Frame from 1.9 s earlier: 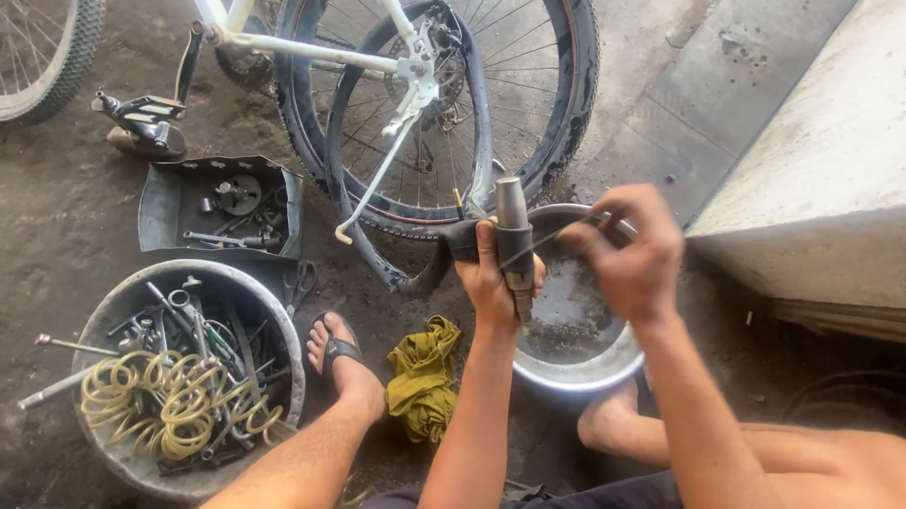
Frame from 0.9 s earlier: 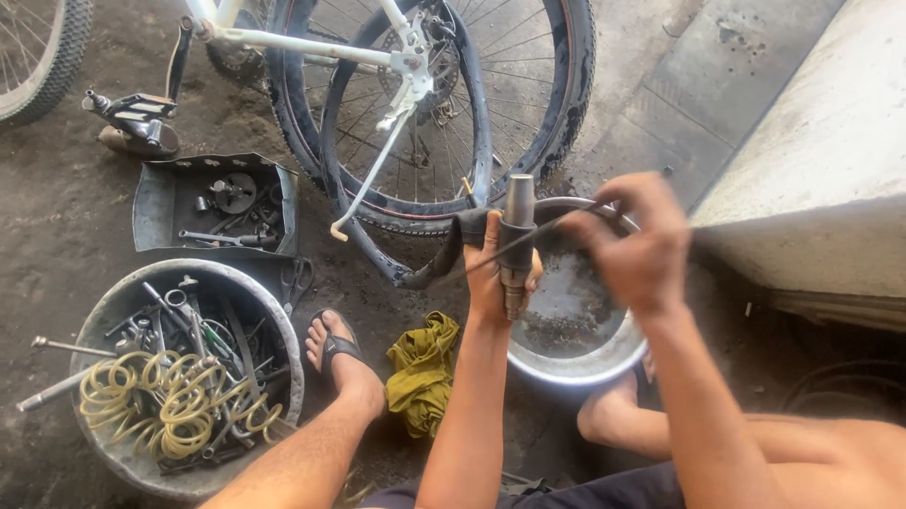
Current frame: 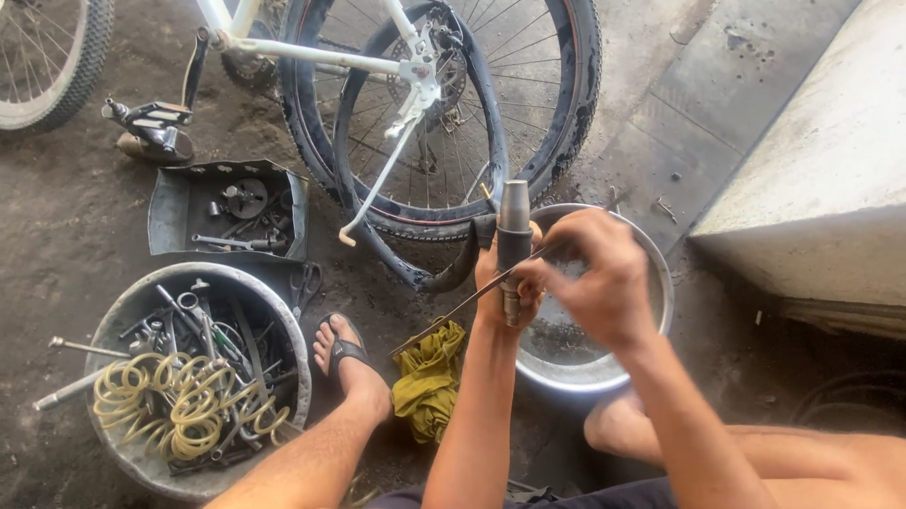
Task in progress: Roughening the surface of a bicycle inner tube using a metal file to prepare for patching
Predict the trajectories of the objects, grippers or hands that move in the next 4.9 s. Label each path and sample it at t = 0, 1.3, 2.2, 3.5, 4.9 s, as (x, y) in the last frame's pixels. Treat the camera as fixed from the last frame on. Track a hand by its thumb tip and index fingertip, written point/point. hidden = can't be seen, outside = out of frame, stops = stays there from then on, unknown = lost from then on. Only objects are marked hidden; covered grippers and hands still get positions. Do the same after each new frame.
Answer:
flat metal file blade: (495, 281) (508, 279) hidden (609, 283) (630, 258)
stepped metal cylinder: (514, 249) (529, 252) (596, 214) (527, 232) (517, 245)
black bicycle inner tube: (481, 230) (494, 233) (554, 213) (517, 246) (516, 217)
left hand: (507, 220)/(540, 216) (511, 224)/(539, 233) (581, 191)/(585, 215) (529, 257)/(523, 248) (513, 267)/(519, 244)
right hand: (514, 262)/(543, 242) (521, 263)/(548, 245) (589, 223)/(603, 222) (535, 259)/(537, 233) (516, 262)/(523, 257)

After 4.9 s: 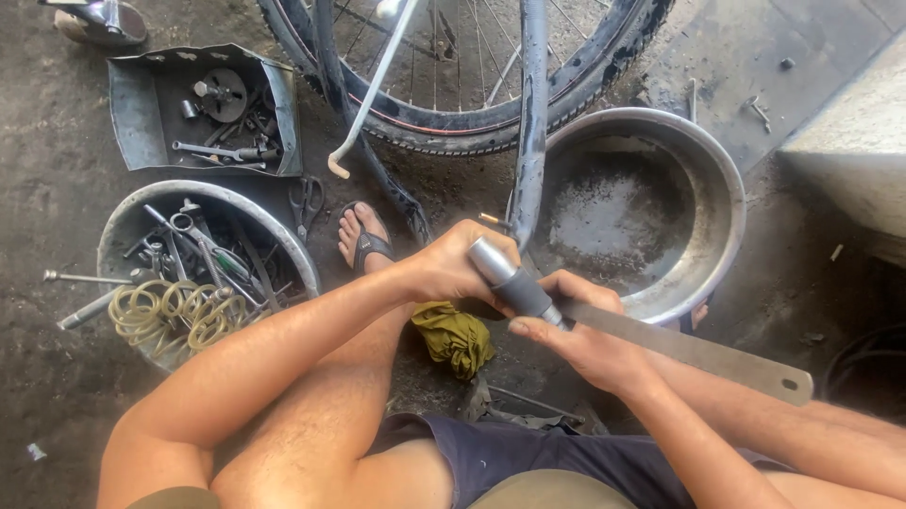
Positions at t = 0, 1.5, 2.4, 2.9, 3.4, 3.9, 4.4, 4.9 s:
flat metal file blade: (679, 348) (731, 303) (556, 219) (552, 230) (507, 252) (562, 214) (544, 230) (507, 252)
stepped metal cylinder: (518, 286) (508, 248) (508, 240) (510, 240) stops
black bicycle inner tube: (521, 240) (488, 220) (487, 213) (485, 210) stops
left hand: (511, 315)/(522, 279) (492, 210)/(497, 233) (486, 207)/(505, 235) (489, 204)/(492, 225) (495, 206)/(493, 220) (498, 213)/(492, 225) (499, 211)/(497, 224) (504, 213)/(500, 224)
right hand: (513, 324)/(525, 305) (568, 243)/(566, 253) (565, 207)/(596, 206) (546, 217)/(578, 215) (510, 233)/(546, 230) (566, 198)/(600, 200) (531, 217)/(568, 217) (503, 244)/(542, 238)

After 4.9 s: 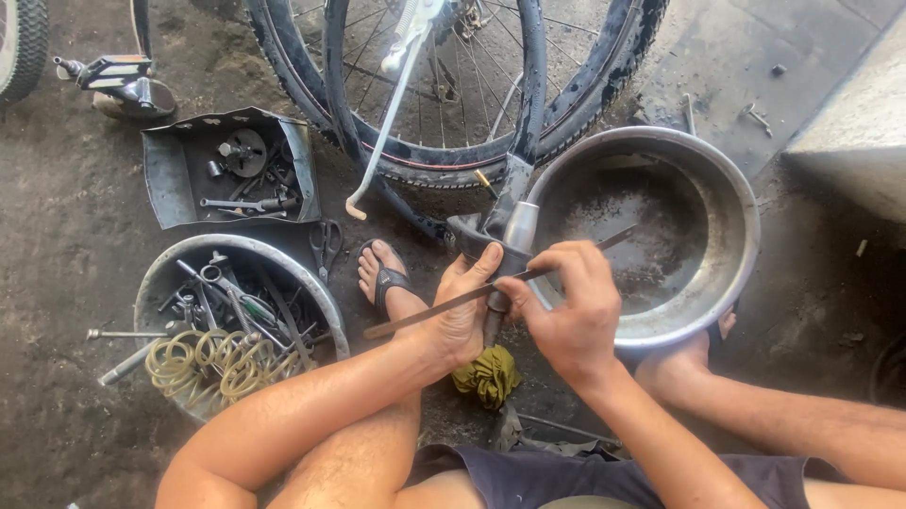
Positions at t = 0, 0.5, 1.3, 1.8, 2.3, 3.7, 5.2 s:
flat metal file blade: (498, 284) (547, 244) (533, 264) (547, 256) (538, 262) (545, 243) (534, 257)
right hand: (494, 277)/(531, 269) (543, 234)/(582, 232) (505, 268)/(541, 257) (531, 255)/(565, 241) (527, 263)/(555, 241) (548, 230)/(577, 227) (523, 245)/(554, 241)

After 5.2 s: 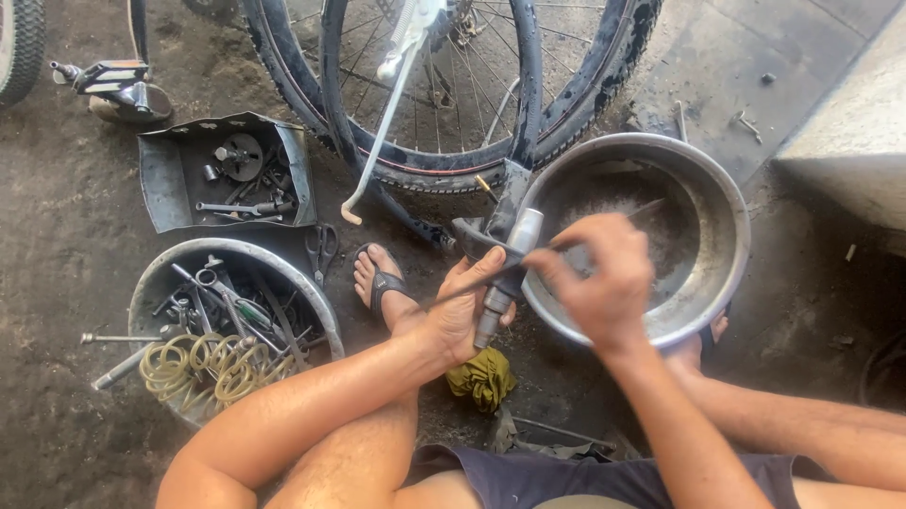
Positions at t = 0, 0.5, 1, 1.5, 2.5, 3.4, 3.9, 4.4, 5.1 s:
flat metal file blade: (535, 259) (505, 275) (538, 250) (492, 282) (496, 281) (497, 283) (543, 247) (503, 284) (533, 257)
left hand: (502, 245)/(494, 258) (485, 237)/(487, 253) (478, 235)/(485, 248) (478, 230)/(486, 249) (484, 234)/(489, 253) stops
right hand: (525, 247)/(555, 243) (507, 264)/(537, 257) (536, 241)/(568, 236) (502, 269)/(535, 264) (506, 269)/(539, 264) (498, 270)/(531, 263) (544, 237)/(577, 229) (504, 272)/(537, 257) (531, 245)/(563, 239)

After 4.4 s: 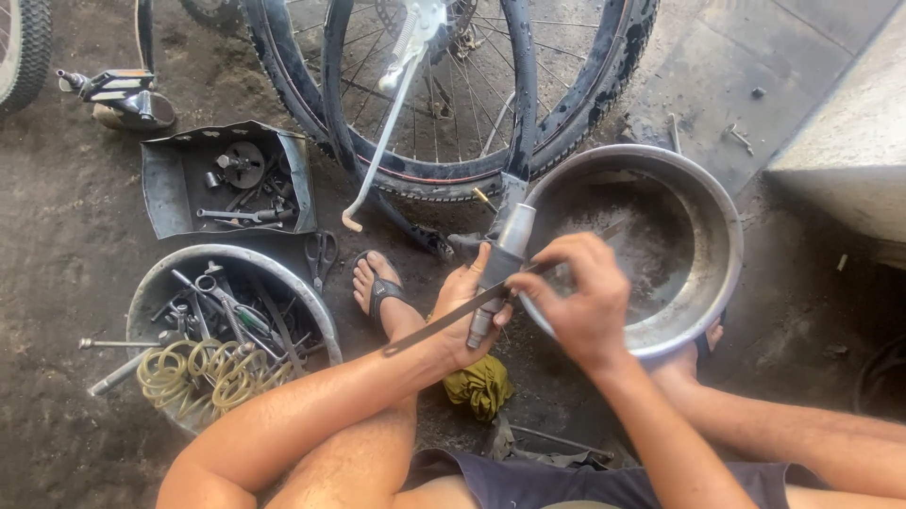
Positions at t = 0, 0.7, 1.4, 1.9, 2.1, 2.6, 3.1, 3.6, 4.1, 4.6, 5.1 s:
flat metal file blade: (503, 287) (532, 260) (553, 243) (498, 293) (538, 252) (511, 283) (510, 277) (524, 274) (490, 297) (542, 250) (512, 278)
left hand: (478, 237)/(498, 275) (482, 240)/(509, 269) (494, 275)/(512, 278) (492, 270)/(509, 274) (496, 278)/(513, 277) (496, 279)/(503, 284) (498, 275)/(512, 278) (491, 257)/(506, 271) (489, 251)/(509, 275) (481, 249)/(495, 276) (479, 248)/(494, 273)
right hand: (504, 274)/(536, 260) (531, 248)/(562, 242) (555, 231)/(588, 226) (502, 278)/(531, 268) (546, 237)/(571, 236) (509, 268)/(541, 257) (516, 260)/(546, 253) (521, 259)/(550, 252) (491, 282)/(523, 272) (544, 240)/(577, 234) (502, 269)/(535, 261)

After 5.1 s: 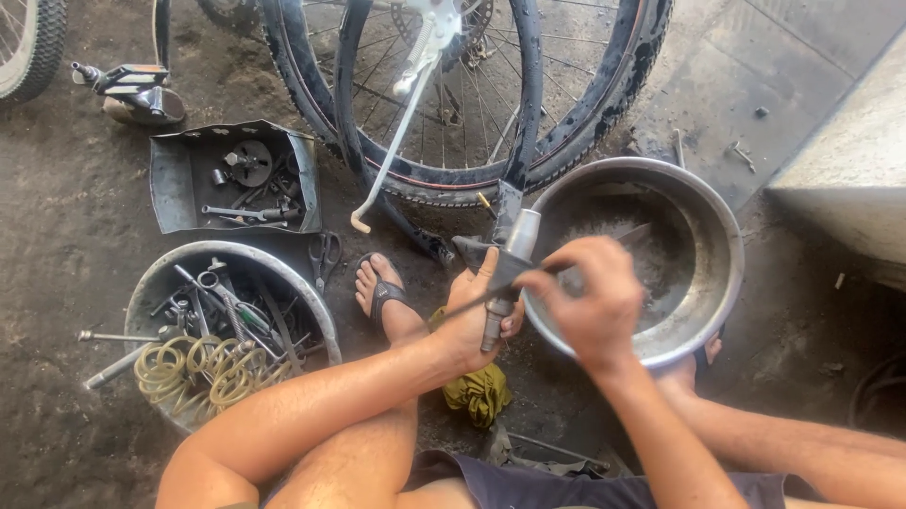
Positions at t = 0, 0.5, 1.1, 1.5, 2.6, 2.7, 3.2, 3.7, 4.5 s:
flat metal file blade: (524, 280) (521, 282) (530, 274) (503, 299) (540, 261) (500, 297) (549, 256) (530, 275) (521, 283)
right hand: (514, 271)/(547, 264) (516, 269)/(545, 265) (532, 258)/(559, 260) (503, 290)/(537, 275) (542, 254)/(573, 250) (501, 287)/(533, 278) (553, 248)/(584, 246) (530, 262)/(559, 259) (520, 274)/(550, 269)

